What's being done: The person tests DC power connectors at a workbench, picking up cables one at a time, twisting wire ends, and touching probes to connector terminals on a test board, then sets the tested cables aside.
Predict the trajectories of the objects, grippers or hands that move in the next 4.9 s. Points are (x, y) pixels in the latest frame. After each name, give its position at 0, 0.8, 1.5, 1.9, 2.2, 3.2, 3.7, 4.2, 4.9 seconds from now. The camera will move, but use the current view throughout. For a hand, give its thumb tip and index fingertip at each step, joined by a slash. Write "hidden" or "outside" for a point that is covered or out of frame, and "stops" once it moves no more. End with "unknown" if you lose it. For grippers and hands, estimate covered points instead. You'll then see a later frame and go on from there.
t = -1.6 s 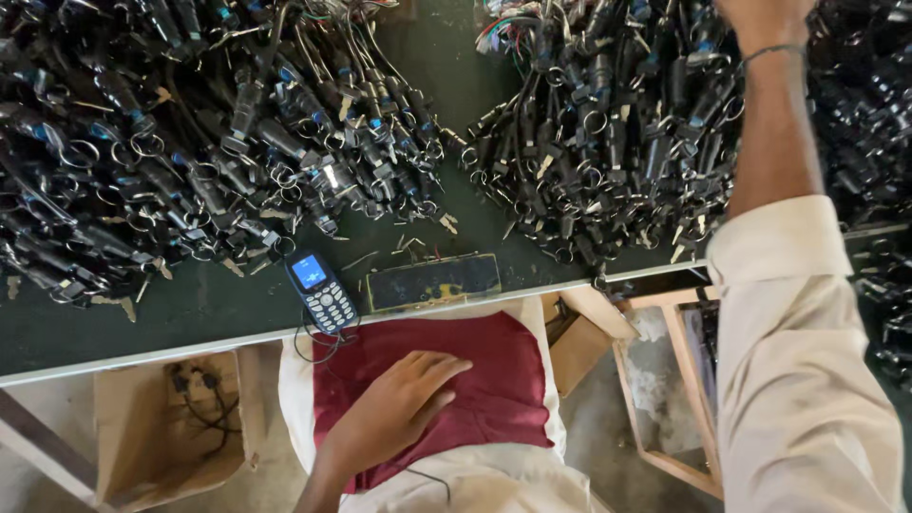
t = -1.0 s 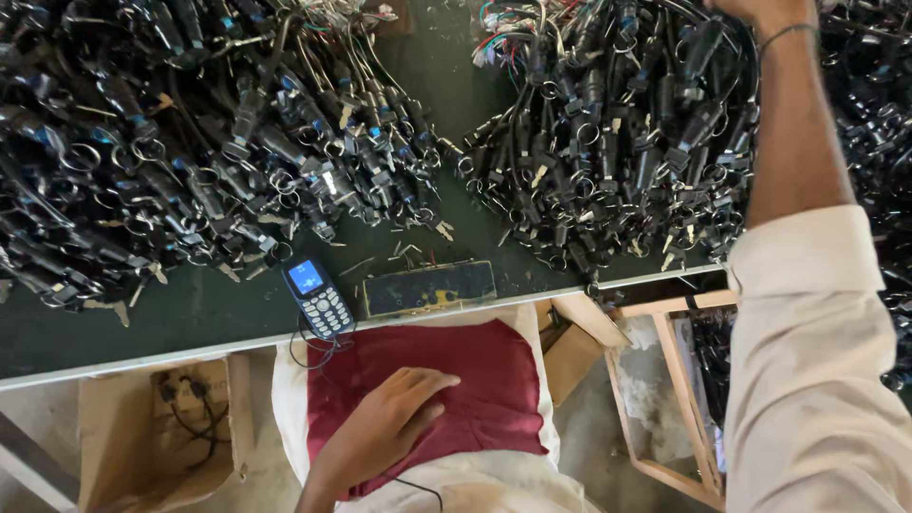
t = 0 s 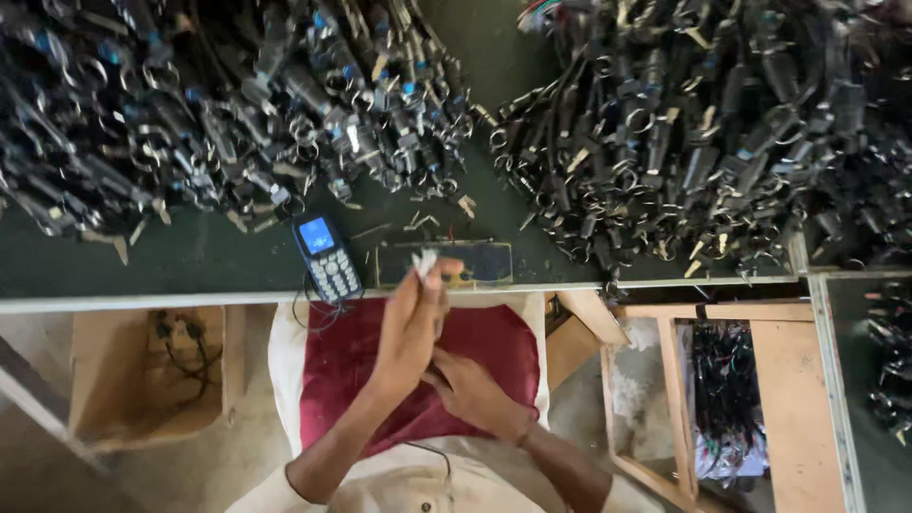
black key switch with wire leads: (432, 342) (434, 362) (430, 365) (430, 359) (432, 354) (424, 354) (427, 361) stops
left hand: (434, 271)/(461, 266) (476, 361)/(481, 366) (428, 336)/(448, 352) (430, 338)/(452, 360) (454, 360)/(464, 376) (448, 359)/(450, 350) (447, 362)/(453, 361) (447, 356)/(454, 350) (446, 354)/(453, 351)
right hand: (441, 368)/(432, 352) (464, 336)/(461, 326) (487, 335)/(477, 336) (478, 336)/(465, 333) (455, 340)/(444, 340) (463, 341)/(463, 343) (448, 351)/(451, 355) (451, 340)/(456, 345) (458, 341)/(457, 347)

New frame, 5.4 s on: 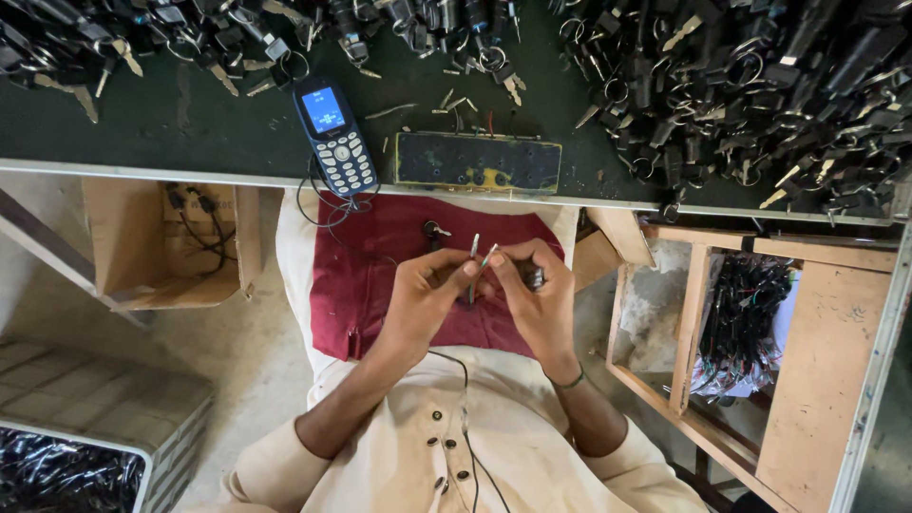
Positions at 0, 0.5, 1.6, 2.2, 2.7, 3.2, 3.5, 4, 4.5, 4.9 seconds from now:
left hand: (474, 268)/(484, 266) (474, 249)/(471, 244) (486, 213)/(475, 217) (481, 211)/(469, 214) (477, 202)/(469, 204) (479, 202)/(470, 204) (478, 201)/(469, 205) (460, 219)/(458, 218) (467, 214)/(464, 213) (466, 212)/(460, 210)
right hand: (499, 257)/(500, 259) (510, 238)/(504, 217) (512, 204)/(503, 230) (507, 210)/(500, 235) (500, 216)/(493, 225) (503, 219)/(498, 238) (503, 213)/(495, 230) (487, 208)/(480, 219) stops

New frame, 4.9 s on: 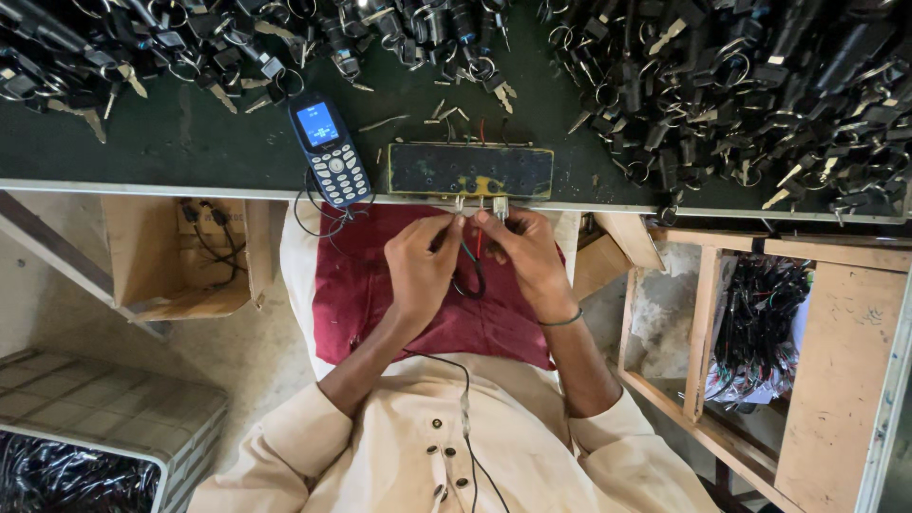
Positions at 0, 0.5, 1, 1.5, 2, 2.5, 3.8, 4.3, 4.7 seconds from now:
black key switch with wire leads: (476, 284) (469, 281) (468, 284) (471, 280) (468, 280) (471, 257) (546, 294) (523, 267) (516, 260)
left hand: (460, 220)/(454, 218) (448, 226)/(452, 202) (440, 215)/(436, 215) (445, 218)/(441, 220) (463, 230)/(452, 247) (466, 221)/(481, 222) (553, 318)/(546, 290) (547, 278)/(554, 231) (520, 286)/(521, 232)
right hand: (482, 216)/(475, 224) (469, 224)/(464, 223) (468, 217)/(469, 216) (469, 216)/(472, 216) (463, 214)/(465, 216) (453, 279)/(458, 265) (609, 300)/(611, 290) (594, 229)/(580, 210) (541, 249)/(518, 236)

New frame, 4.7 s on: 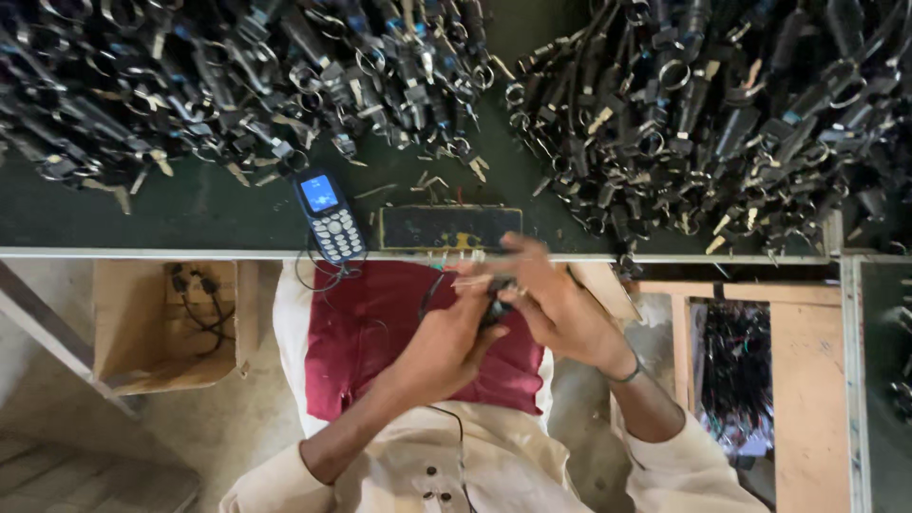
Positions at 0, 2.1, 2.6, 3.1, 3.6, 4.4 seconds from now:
black key switch with wire leads: hidden hidden (452, 285) (446, 295) (448, 312) (449, 315)
left hand: (499, 328)/(496, 280) (414, 312)/(434, 286) (462, 274)/(472, 271) (442, 277)/(446, 273) (462, 302)/(472, 315) (461, 306)/(470, 312)
right hand: (513, 292)/(493, 282) outside (510, 281)/(480, 285) (507, 264)/(497, 265) (484, 321)/(474, 305) (484, 287)/(474, 298)

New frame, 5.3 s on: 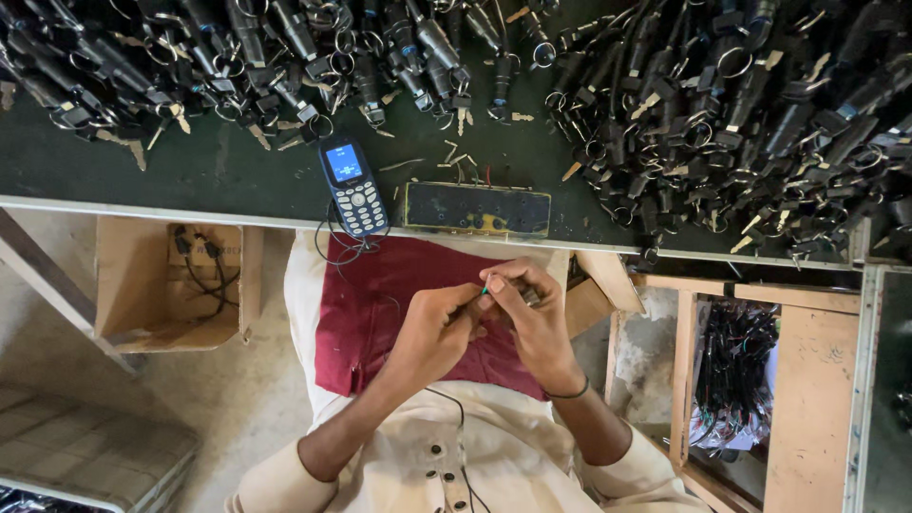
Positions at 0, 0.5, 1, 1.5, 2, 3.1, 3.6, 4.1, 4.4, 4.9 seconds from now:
black key switch with wire leads: (475, 308) (470, 314) (473, 316) (462, 320) (465, 323) (456, 321) (468, 323) (455, 325) (466, 321) (457, 317)
left hand: (485, 298)/(486, 316) (477, 302)/(482, 306) (480, 305)/(485, 317) (479, 260)/(479, 273) (485, 258)/(485, 270) (484, 251)/(484, 253) (463, 253)/(459, 264) (463, 254)/(464, 250) (454, 250)/(448, 261) (451, 242)/(451, 255)
right hand: (494, 279)/(486, 277) (485, 286)/(490, 296) (485, 287)/(484, 293) (534, 270)/(517, 268) (528, 267)/(515, 276) (502, 251)/(494, 268) (485, 251)/(478, 256) (486, 250)/(480, 257) (474, 253)/(473, 250) (496, 257)/(472, 270)

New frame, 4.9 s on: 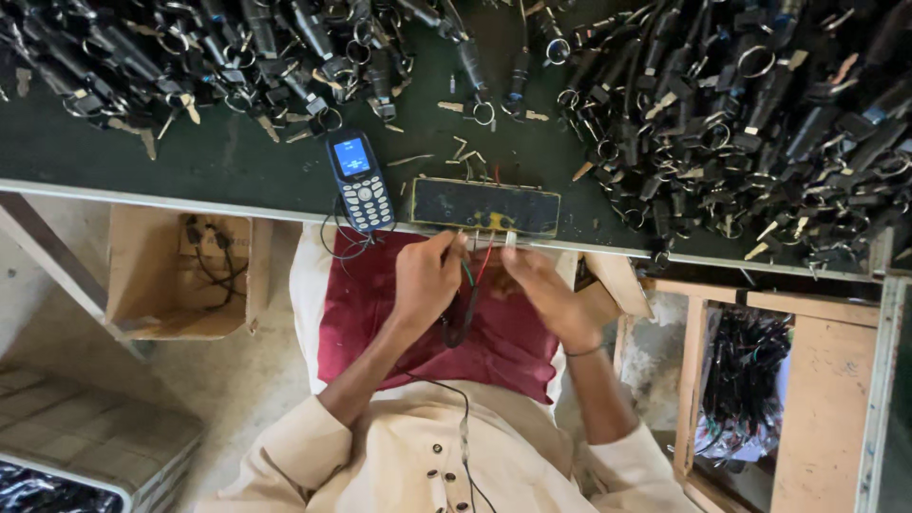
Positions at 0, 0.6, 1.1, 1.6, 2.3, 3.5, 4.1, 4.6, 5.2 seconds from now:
black key switch with wire leads: (460, 316) (473, 296) (501, 282) (579, 322) (551, 306) (536, 286) (450, 196) hidden hidden
left hand: (456, 241)/(456, 253) (495, 267)/(500, 286) (480, 234)/(496, 247) (540, 328)/(549, 304) (563, 329)/(567, 295) (543, 304)/(557, 259) (422, 194)/(407, 128) (135, 37)/outside (439, 252)/(460, 215)
right hand: (501, 257)/(477, 269) (505, 273)/(489, 268) (511, 295)/(499, 265) (593, 339)/(583, 320) (781, 276)/(786, 245) (560, 257)/(545, 255) (858, 292)/(856, 238) outside outside

